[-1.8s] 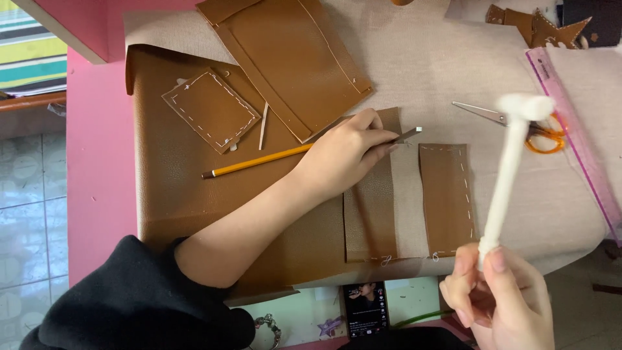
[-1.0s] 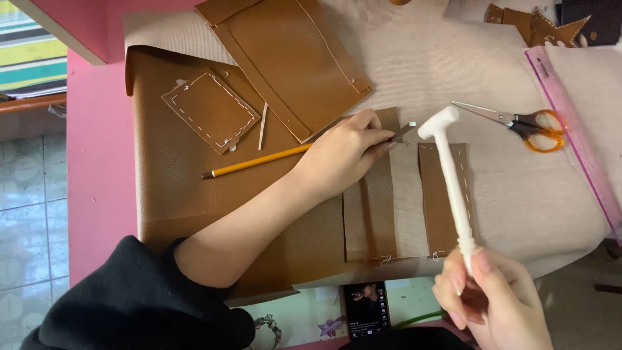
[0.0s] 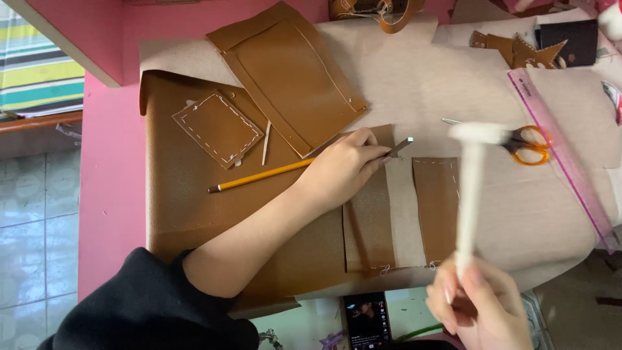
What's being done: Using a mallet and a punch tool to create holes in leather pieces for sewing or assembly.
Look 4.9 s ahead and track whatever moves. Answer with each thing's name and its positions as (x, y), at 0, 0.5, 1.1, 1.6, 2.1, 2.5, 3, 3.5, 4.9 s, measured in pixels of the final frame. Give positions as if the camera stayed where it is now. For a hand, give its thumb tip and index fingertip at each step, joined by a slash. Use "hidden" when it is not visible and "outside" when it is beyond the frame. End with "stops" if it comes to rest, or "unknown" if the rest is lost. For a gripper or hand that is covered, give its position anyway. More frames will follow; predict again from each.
small white mallet: (470, 192) (453, 189) (428, 184) (459, 193) (415, 190) (417, 190) (419, 179) (428, 180) (336, 229)
metal punch tool: (399, 147) (395, 147) (393, 152) (390, 150) (387, 153) hidden hidden hidden (364, 118)
left hand: (382, 160)/(388, 153) (383, 160)/(387, 153) (384, 161)/(387, 154) (382, 163)/(386, 156) (385, 163)/(392, 150) (390, 159)/(394, 150) (387, 163)/(383, 163) (384, 161)/(390, 159) (369, 123)/(375, 133)
right hand: (469, 269)/(451, 300) (459, 260)/(439, 292) (449, 247)/(435, 286) (470, 269)/(451, 305) (439, 250)/(435, 292) (445, 255)/(427, 289) (448, 247)/(448, 254) (452, 246)/(450, 253) (387, 249)/(375, 230)

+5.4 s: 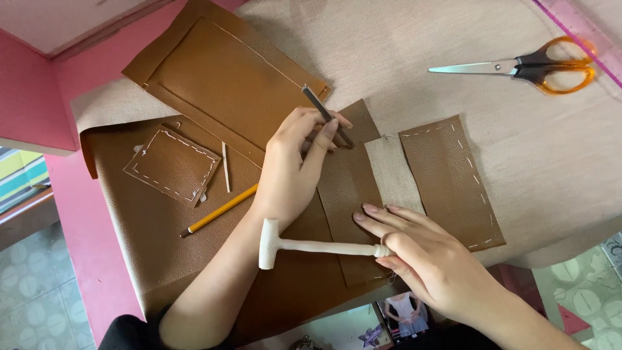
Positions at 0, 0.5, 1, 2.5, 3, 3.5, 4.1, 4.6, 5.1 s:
small white mallet: (315, 247) (315, 245) (315, 243) (316, 242) (462, 131) (494, 117) (436, 137) (419, 167) (419, 175)
metal punch tool: (328, 117) (331, 118) (334, 121) (355, 128) (361, 123) (369, 122) (372, 124) hidden hidden
left hand: (334, 125)/(346, 130) (334, 128)/(350, 130) (337, 130)/(351, 133) (352, 144)/(353, 137) (352, 143)/(353, 129) (353, 146)/(356, 130) (347, 145)/(356, 129) (356, 149)/(354, 134) (353, 156)/(359, 135)
right hand: (380, 257)/(374, 249) (381, 255)/(368, 242) (379, 256)/(365, 237) (381, 256)/(379, 255) (509, 207)/(490, 249) (559, 199)/(525, 251) (508, 198)/(498, 245) (496, 218)/(472, 261) (503, 219)/(475, 269)

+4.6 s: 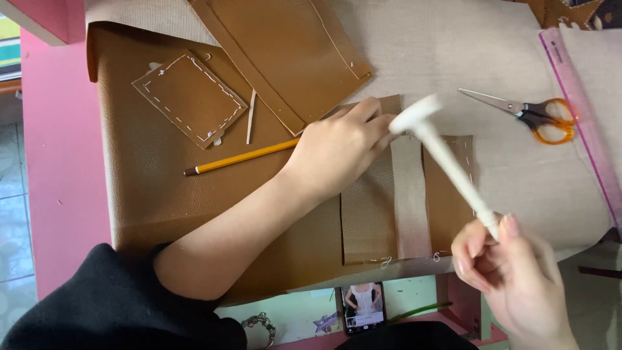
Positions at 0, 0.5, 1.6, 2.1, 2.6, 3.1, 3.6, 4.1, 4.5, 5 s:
small white mallet: (449, 165) (447, 172) (535, 158) (528, 109) (499, 117) (534, 104) (508, 124) (498, 131) (499, 133) (515, 125)
metal punch tool: hidden hidden (414, 121) (402, 110) (394, 112) (397, 117) stops
left hand: (392, 136)/(391, 122) (385, 142)/(393, 125) (395, 134)/(396, 131) (391, 132)/(389, 121) (393, 139)/(376, 138) (390, 136)/(371, 145) (389, 139)/(379, 133) (389, 140)/(377, 138) (387, 140)/(376, 136) (386, 142)/(379, 131)
right hand: (510, 221)/(474, 256) (515, 223)/(478, 262) (583, 236)/(530, 270) (585, 194)/(520, 174) (519, 182)/(497, 185) (582, 139)/(538, 153) (555, 160)/(523, 172) (552, 166)/(523, 185) (557, 175)/(528, 195) (560, 172)/(536, 189)

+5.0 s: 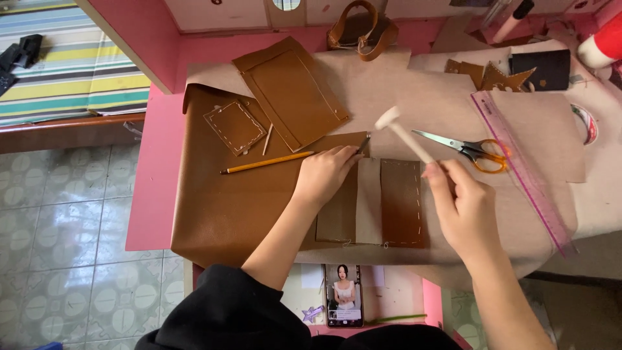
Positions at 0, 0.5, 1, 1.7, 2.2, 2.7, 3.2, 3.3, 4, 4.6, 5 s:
small white mallet: (408, 140) (404, 142) (399, 143) (399, 140) (393, 143) (399, 141) (396, 142) (396, 143) (403, 140) (393, 143) (395, 147)
right hand: (433, 167)/(428, 180) (428, 169)/(424, 181) (420, 167)/(418, 176) (422, 165)/(418, 167) (418, 169)/(415, 172) (422, 169)/(424, 170) (418, 173)/(417, 174) (418, 173)/(417, 174) (426, 172)/(423, 170) (417, 171)/(415, 170) (405, 173)/(403, 172)

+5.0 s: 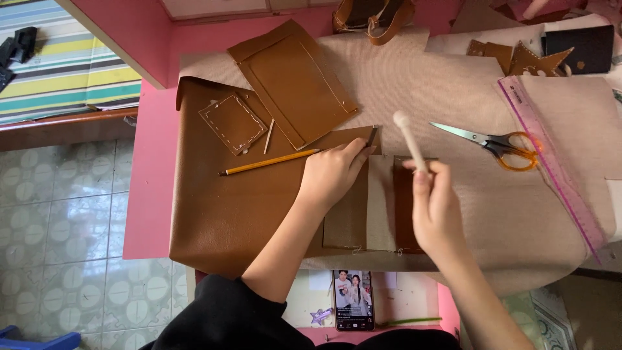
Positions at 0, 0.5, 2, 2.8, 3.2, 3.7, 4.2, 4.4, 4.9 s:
small white mallet: (411, 144) (395, 151) (393, 148) (406, 138) (409, 137) (401, 139) (402, 138) (394, 141) (403, 138)
right hand: (424, 174)/(421, 172) (402, 178)/(408, 175) (403, 179)/(408, 175) (418, 164)/(411, 155) (419, 162)/(409, 155) (410, 162)/(400, 156) (414, 161)/(402, 160) (408, 161)/(399, 162) (410, 159)/(402, 168)

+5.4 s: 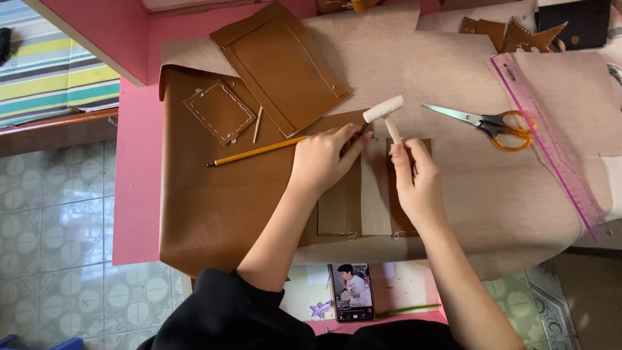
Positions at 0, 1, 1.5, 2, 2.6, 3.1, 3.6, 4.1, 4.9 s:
small white mallet: (390, 123) (388, 126) (388, 125) (391, 123) (404, 118) (404, 123) (408, 121) (397, 124) (400, 128)
left hand: (362, 142)/(356, 131) (369, 144)/(360, 119) (362, 139)/(358, 130) stops
right hand: (397, 146)/(393, 156) (394, 148)/(391, 157) (395, 148)/(390, 155) (396, 145)/(388, 141) (423, 143)/(421, 119) (430, 147)/(420, 121) (432, 147)/(424, 122) (419, 151)/(413, 125) (419, 150)/(414, 130)

